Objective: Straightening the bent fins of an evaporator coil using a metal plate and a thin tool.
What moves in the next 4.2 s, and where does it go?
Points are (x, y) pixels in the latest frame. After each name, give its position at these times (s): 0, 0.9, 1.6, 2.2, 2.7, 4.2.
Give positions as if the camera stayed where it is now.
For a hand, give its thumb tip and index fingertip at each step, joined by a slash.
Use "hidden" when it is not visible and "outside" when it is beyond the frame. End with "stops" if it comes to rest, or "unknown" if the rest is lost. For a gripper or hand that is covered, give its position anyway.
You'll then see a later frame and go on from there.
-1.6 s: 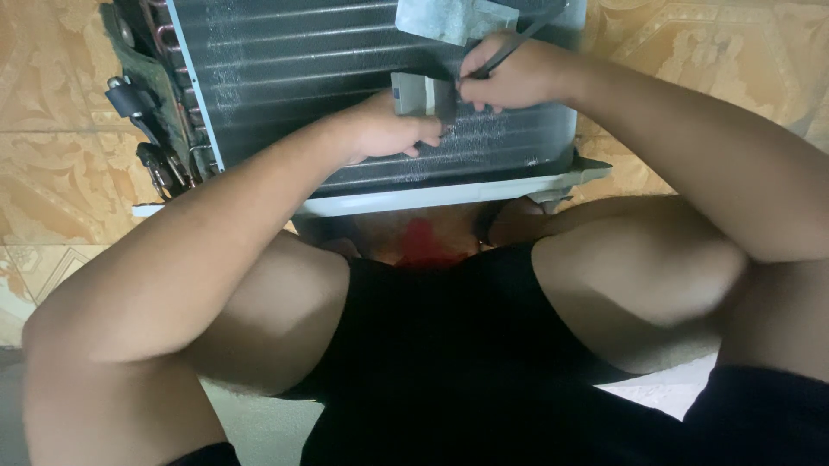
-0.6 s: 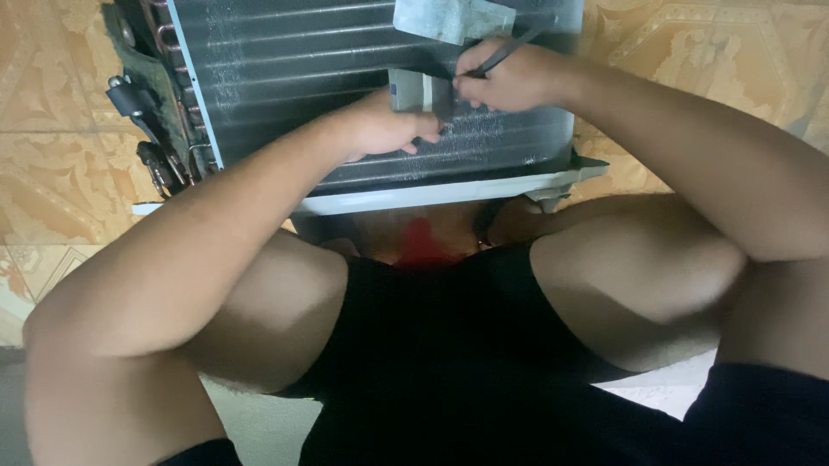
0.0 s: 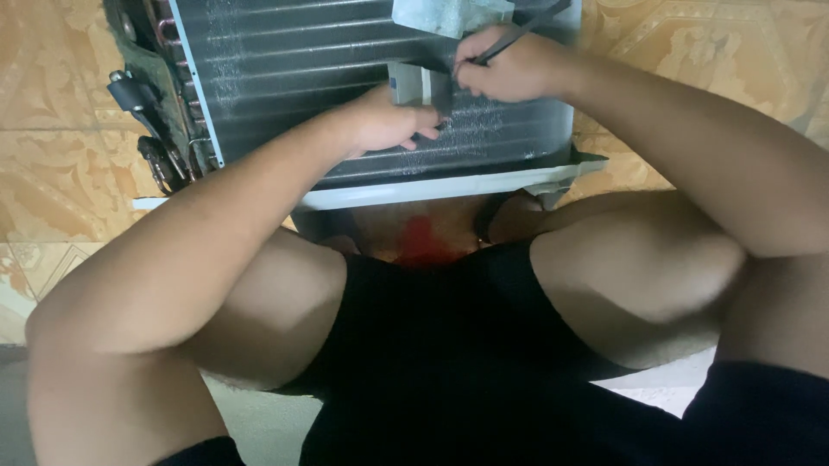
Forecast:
small gray metal plate with white stripe and blue mark: (418, 87) (415, 76) (417, 76) (417, 77) (417, 76) (407, 74)
thin dark metal tool: (510, 38) (501, 39) (495, 45) (487, 50) (502, 37) (518, 18)
right hand: (463, 75)/(461, 83) (462, 80)/(468, 95) (462, 87)/(473, 98) (464, 83)/(473, 92) (466, 83)/(477, 88) (485, 61)/(480, 55)

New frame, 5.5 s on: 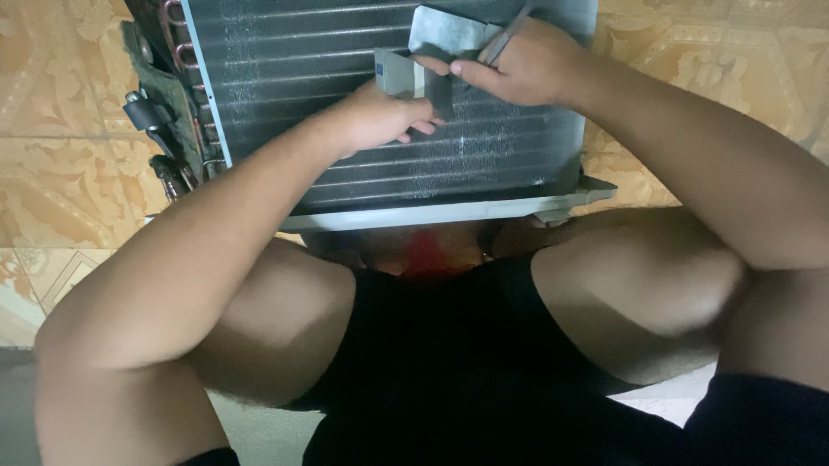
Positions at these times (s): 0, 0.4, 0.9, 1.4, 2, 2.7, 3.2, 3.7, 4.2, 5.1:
small gray metal plate with white stripe and blue mark: (413, 80) (399, 75) (410, 83) (392, 59) (392, 70) (422, 112) (426, 114) (428, 115) (406, 87) (416, 94)
thin dark metal tool: (505, 36) (495, 39) (520, 26) (507, 34) (509, 20) (513, 43) (499, 55) (464, 45) (515, 80) (503, 60)
left hand: (434, 108)/(447, 69) (415, 106)/(432, 58) (426, 117)/(441, 68) (415, 91)/(427, 44) (414, 98)/(426, 50) (431, 146)/(453, 106) (436, 153)/(454, 106) (435, 154)/(454, 120) (418, 128)/(438, 91) (425, 129)/(445, 84)
right hand: (463, 62)/(496, 81) (471, 55)/(491, 76) (493, 51)/(522, 57) (494, 59)/(507, 64) (489, 58)/(505, 67) (487, 78)/(500, 81) (467, 99)/(502, 115) (468, 85)/(477, 90) (509, 47)/(464, 46) (485, 89)/(472, 68)

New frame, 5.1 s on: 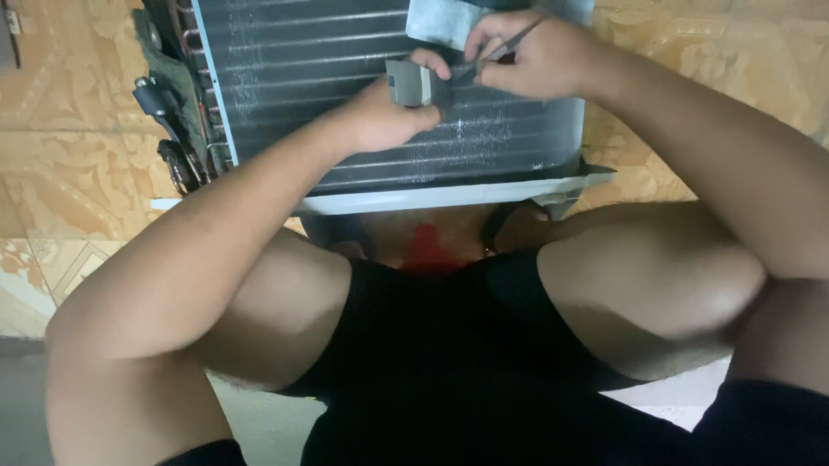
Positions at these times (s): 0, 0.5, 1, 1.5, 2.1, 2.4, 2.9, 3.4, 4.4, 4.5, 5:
small gray metal plate with white stripe and blue mark: (417, 84) (420, 88) (387, 70) (414, 91) (410, 54) (434, 64) (469, 79) (481, 108) (488, 118) stops
thin dark metal tool: (504, 49) (502, 44) (498, 54) (485, 54) (554, 114) (588, 143) (643, 190) (613, 177) hidden hidden hidden
left hand: (426, 119)/(446, 73) (439, 118)/(449, 76) (405, 95)/(423, 85) (425, 110)/(422, 84) (430, 59)/(429, 82) (449, 30)/(463, 64) (477, 38)/(493, 39) (487, 147)/(501, 107) stops
right hand: (486, 79)/(473, 57) (473, 79)/(478, 72) (483, 78)/(473, 77) (481, 70)/(468, 63) (532, 39)/(542, 45) (579, 120)/(602, 132) (580, 196)/(581, 184) (561, 179)/(556, 191) (544, 173)/(553, 187) stops

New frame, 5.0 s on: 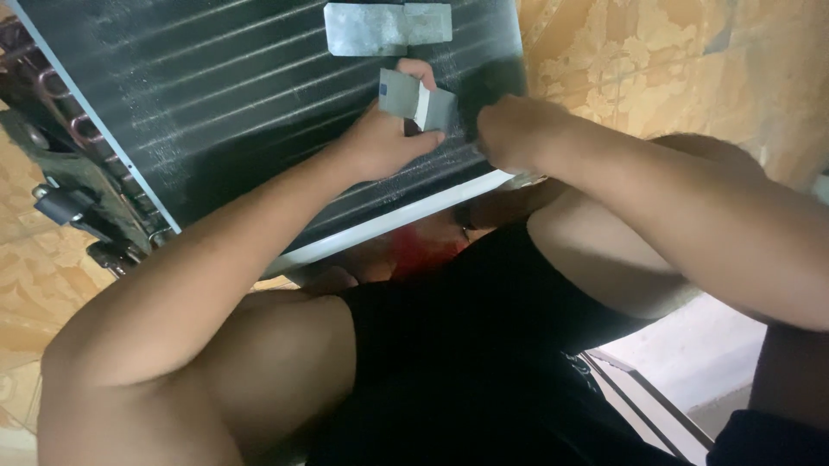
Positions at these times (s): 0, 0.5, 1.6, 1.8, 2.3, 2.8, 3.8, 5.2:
small gray metal plate with white stripe and blue mark: (417, 100) (411, 99) (393, 107) (393, 107) (397, 105) (398, 99) (394, 101) (389, 83)
thin dark metal tool: hidden hidden (545, 107) (543, 109) (552, 101) (538, 101) (539, 111) (494, 100)
left hand: (430, 136)/(432, 87) (429, 137)/(427, 86) (424, 145)/(407, 111) (422, 139)/(403, 106) (427, 144)/(409, 107) (429, 141)/(411, 98) (420, 152)/(419, 103) (415, 129)/(416, 78)
right hand: (495, 146)/(506, 155) (498, 138)/(499, 145) (499, 124)/(498, 127) (508, 133)/(506, 139) (503, 128)/(516, 140) (478, 136)/(490, 143) (490, 132)/(497, 132) (478, 119)/(480, 107)

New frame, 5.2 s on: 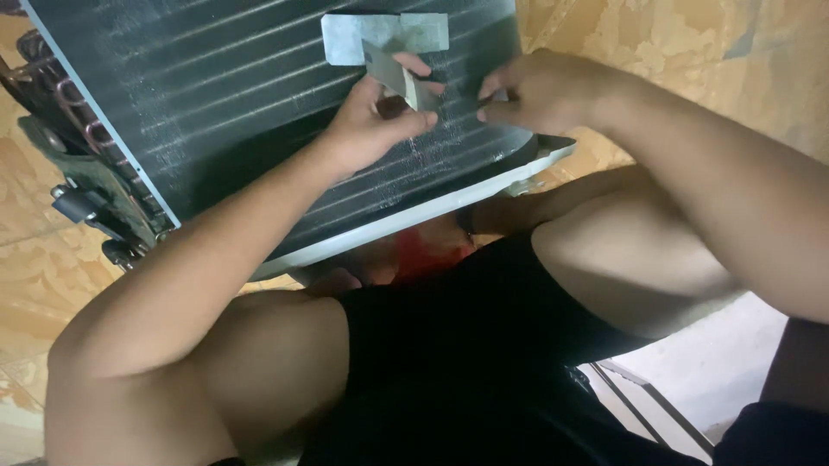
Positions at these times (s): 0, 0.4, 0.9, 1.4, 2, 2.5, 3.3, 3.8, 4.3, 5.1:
thin dark metal tool: (505, 96) (485, 94) (462, 93) (519, 91) (458, 89) (479, 88) (510, 86) (526, 75) (526, 73) (541, 57)
right hand: (489, 115)/(491, 103) (480, 115)/(481, 105) (484, 107)/(490, 107) (485, 105)/(483, 106) (487, 103)/(490, 103) (486, 113)/(493, 116) (475, 101)/(483, 91) (481, 94)/(491, 70) (489, 86)/(491, 71) (506, 79)/(508, 66)

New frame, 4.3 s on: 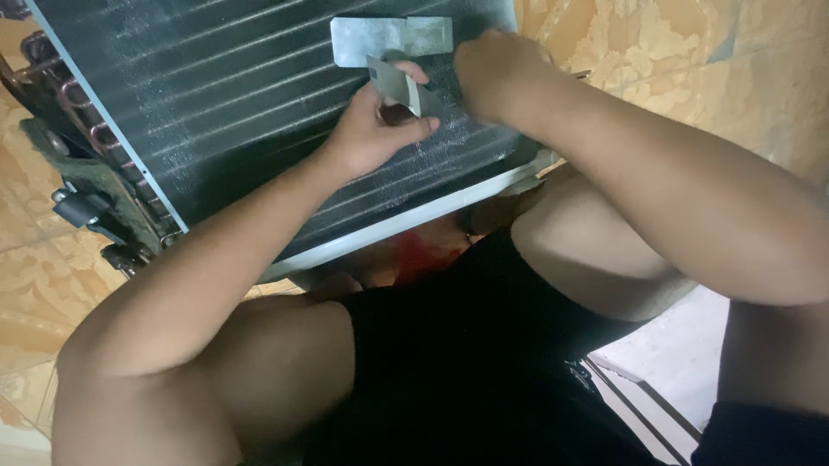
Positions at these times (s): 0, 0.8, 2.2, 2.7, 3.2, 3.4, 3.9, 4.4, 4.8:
small gray metal plate with white stripe and blue mark: (403, 87) (403, 88) (403, 92) (400, 90) (400, 91) (401, 91) (397, 93) (379, 96) (378, 99)
thin dark metal tool: (521, 83) (535, 68) (521, 82) (521, 81) (519, 84) (520, 84) (519, 87) (472, 95) (523, 78)
left hand: (431, 130)/(428, 84) (430, 129)/(428, 86) (432, 130)/(426, 91) (430, 132)/(426, 91) (431, 128)/(428, 89) (430, 129)/(427, 89) (428, 129)/(422, 90) (413, 127)/(401, 87) (412, 133)/(402, 89)
right hand: (485, 96)/(487, 81) (502, 89)/(504, 76) (493, 88)/(487, 90) (493, 88)/(489, 92) (491, 100)/(490, 97) (492, 99)/(490, 94) (478, 101)/(486, 97) (486, 94)/(490, 90) (480, 89)/(493, 90)

